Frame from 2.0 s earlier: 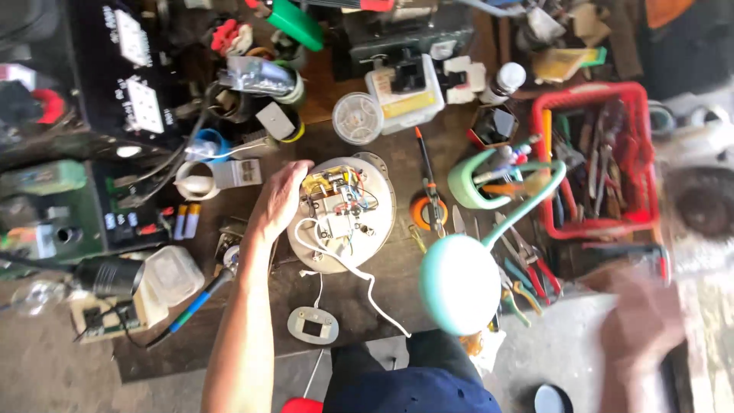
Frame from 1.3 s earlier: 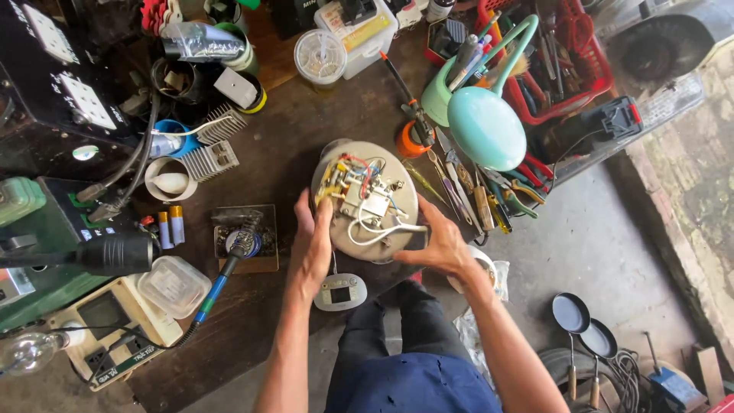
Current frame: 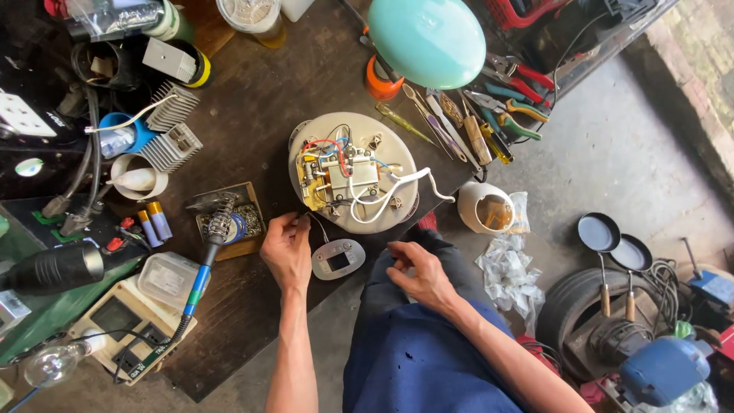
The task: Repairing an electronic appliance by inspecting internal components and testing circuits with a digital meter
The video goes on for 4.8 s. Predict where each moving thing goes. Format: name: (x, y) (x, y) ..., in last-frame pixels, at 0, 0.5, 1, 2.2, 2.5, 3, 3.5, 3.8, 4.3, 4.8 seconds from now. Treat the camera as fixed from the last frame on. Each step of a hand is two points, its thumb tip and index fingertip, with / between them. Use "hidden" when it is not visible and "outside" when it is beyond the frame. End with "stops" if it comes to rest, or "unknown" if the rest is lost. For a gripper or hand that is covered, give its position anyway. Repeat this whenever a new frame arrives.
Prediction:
oval display panel with green circuit board: (337, 259) (342, 266) (343, 270) (318, 276) (316, 277) (303, 278) (308, 282) (307, 281) (305, 278) (323, 285)
left hand: (304, 220)/(298, 215) (301, 258)/(300, 255) (312, 309)/(312, 295) (299, 210)/(308, 206) (300, 202)/(307, 198) (299, 200)/(298, 193) (280, 203)/(292, 198) (273, 215)/(286, 207) (278, 212)/(288, 203) (301, 193)/(304, 194)
right hand: (388, 270)/(388, 248) (356, 273)/(361, 234) (342, 315)/(348, 236) (346, 273)/(328, 256) (355, 261)/(329, 259) (345, 255)/(316, 257) (337, 252)/(312, 255) (336, 253)/(311, 262) (337, 249)/(311, 255) (363, 251)/(331, 253)

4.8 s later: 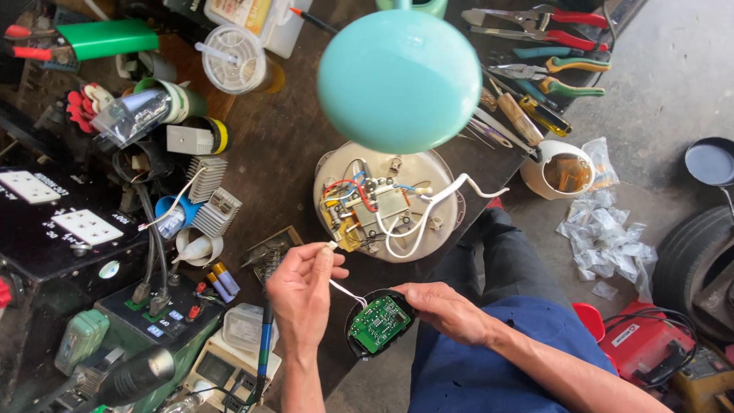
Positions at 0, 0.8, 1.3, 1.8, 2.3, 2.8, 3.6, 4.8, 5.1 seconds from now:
oval display panel with green circuit board: (380, 322) (397, 312) (398, 320) (397, 315) (401, 312) (407, 307) (394, 311) (386, 296) (367, 284)
left hand: (327, 251)/(331, 248) (343, 255)/(348, 232) (355, 251)/(355, 240) (360, 235)/(357, 226) (352, 231)/(355, 232) (353, 237)/(359, 225) (334, 238)/(328, 229) (334, 252)/(337, 240) (336, 253)/(333, 236)
right hand: (408, 294)/(377, 296) (428, 270)/(395, 281) (417, 274)/(391, 292) (419, 269)/(393, 285) (425, 262)/(397, 276) (433, 258)/(405, 272) (426, 257)/(404, 275) (407, 266)/(437, 282) (398, 286)/(404, 283)

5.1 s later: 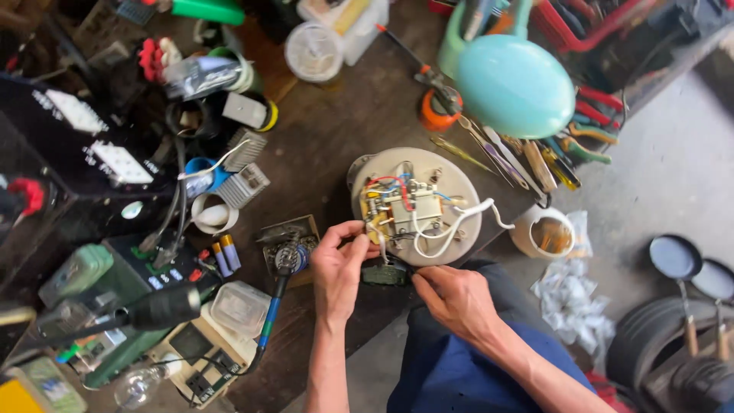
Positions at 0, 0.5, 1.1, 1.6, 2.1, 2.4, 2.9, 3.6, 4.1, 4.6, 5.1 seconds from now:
round beige appliance body with exposed circuitry: (415, 206) (415, 206) (415, 206) (415, 206) (411, 202) (415, 203) (399, 214) (446, 222) (418, 201) (410, 210) (412, 223)
oval display panel with green circuit board: (385, 274) (358, 265) (358, 265) (339, 263) (392, 279) (424, 283) hidden hidden (494, 244) (487, 228) (477, 240)
left hand: (366, 237)/(364, 223) (365, 236)/(347, 194) (353, 228)/(346, 184) (361, 235)/(347, 186) (332, 217)/(336, 184) (346, 160)/(365, 153) (310, 208)/(320, 203) (359, 187)/(388, 189) (390, 181)/(356, 174) (418, 200)/(374, 165) (411, 233)/(354, 191)
right hand: (414, 281)/(417, 281) (356, 234)/(369, 226) (358, 225)/(361, 226) (349, 216)/(346, 225) (400, 267)/(400, 264) (434, 270)/(432, 267) (426, 304)/(409, 302) (467, 315)/(430, 316) (475, 268)/(465, 266) (475, 253)/(465, 249) (480, 267)/(471, 265)

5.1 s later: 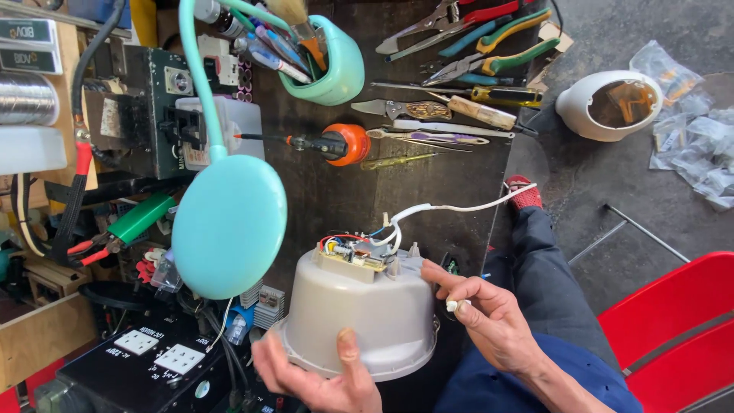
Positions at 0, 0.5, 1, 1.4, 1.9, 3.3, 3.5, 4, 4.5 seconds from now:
round beige appliance body with exposed circuitry: (360, 307) (364, 304) (385, 255) stops
oval display panel with green circuit board: (451, 264) (457, 293) (463, 324) (437, 333) (407, 333) (383, 334) (383, 331) (379, 324) (370, 324)
left hand: (347, 336)/(272, 335) (299, 357)/(316, 306) (348, 296)/(351, 280) (349, 329)/(352, 319) (357, 360)/(350, 346) (332, 314)/(329, 315) stops
right hand: (455, 309)/(449, 307) (478, 308)/(469, 309) (449, 362)/(443, 365) (396, 360)/(401, 363) (386, 373)/(372, 355) (417, 346)/(418, 330) (390, 363)/(397, 330) (381, 330)/(388, 330) (381, 326)/(394, 334)

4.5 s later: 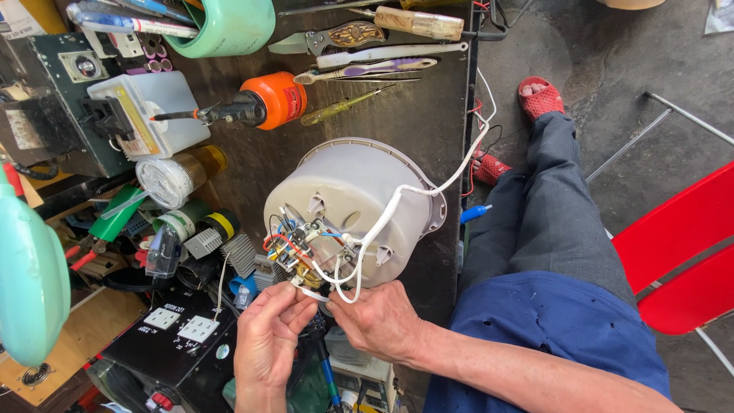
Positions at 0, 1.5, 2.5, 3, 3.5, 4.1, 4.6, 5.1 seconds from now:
left hand: (290, 289)/(293, 286) (287, 285)/(290, 284) (294, 284)/(294, 277) (294, 282)/(292, 279) (298, 282)/(292, 280) (295, 286)/(296, 270) (287, 292)/(292, 272) (286, 291)/(289, 274)
right hand: (331, 303)/(346, 309) (327, 308)/(345, 312) (331, 305)/(349, 310) (332, 304)/(349, 308) (330, 301)/(342, 302) (328, 306)/(336, 304) (321, 310)/(325, 306) (303, 345)/(287, 332)

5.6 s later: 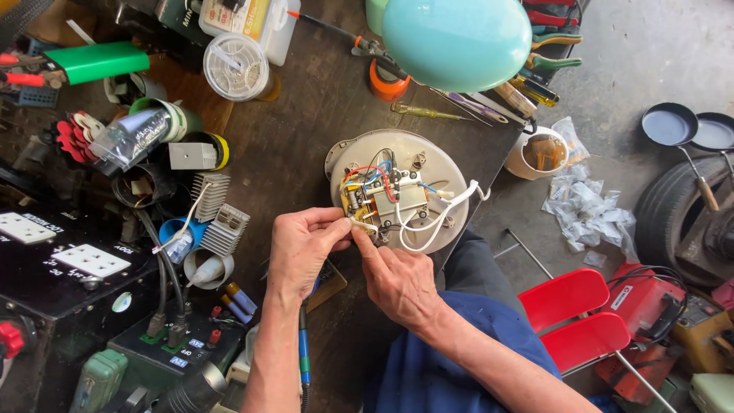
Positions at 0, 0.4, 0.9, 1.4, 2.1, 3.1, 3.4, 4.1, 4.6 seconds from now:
oval display panel with green circuit board: hidden hidden (376, 256) (379, 254) (371, 303) (348, 276) (344, 266) (374, 252) (374, 252)
white power cord: (468, 192) (468, 192) (468, 192) (468, 192) (468, 192) (468, 192) (468, 192) (473, 188) (502, 236)
left hand: (354, 221)/(348, 211) (356, 222)/(346, 212) (348, 222)/(339, 219) (412, 271)/(337, 236) (406, 316)/(331, 290) (336, 316)/(320, 279) (340, 305)/(319, 272) (386, 307)/(362, 289) (456, 286)/(465, 283)
right hand: (369, 256)/(352, 228) (367, 256)/(353, 225) (384, 313)/(374, 290) (488, 288)/(486, 288) (413, 305)/(392, 288) (371, 308)/(365, 303) (401, 305)/(396, 292) (480, 210)/(487, 202) (514, 279)/(517, 298)

